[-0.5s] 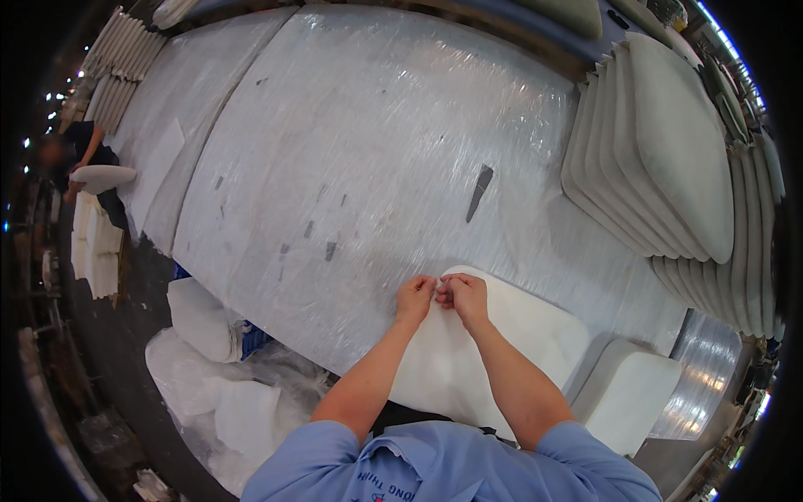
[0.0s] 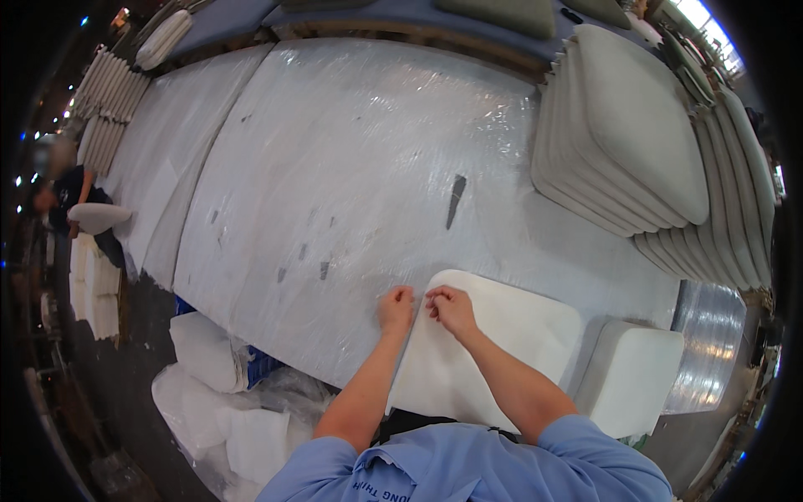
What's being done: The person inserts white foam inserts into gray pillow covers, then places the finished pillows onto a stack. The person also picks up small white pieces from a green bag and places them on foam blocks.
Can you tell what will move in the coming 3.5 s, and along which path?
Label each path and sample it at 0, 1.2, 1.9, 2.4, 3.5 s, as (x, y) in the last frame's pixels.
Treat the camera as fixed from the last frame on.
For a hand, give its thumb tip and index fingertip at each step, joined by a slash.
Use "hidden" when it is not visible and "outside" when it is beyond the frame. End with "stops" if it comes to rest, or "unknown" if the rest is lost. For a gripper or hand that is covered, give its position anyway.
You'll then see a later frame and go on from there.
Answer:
small white scrap: (428, 296) hidden (638, 428) hidden hidden
left hand: (407, 286)/(409, 290) (461, 309)/(471, 281) (451, 466)/(446, 448) outside/(438, 493) outside
right hand: (436, 299)/(426, 297) (537, 457)/(539, 450) (641, 430)/(640, 428) (622, 416)/(618, 414) (335, 430)/(336, 426)

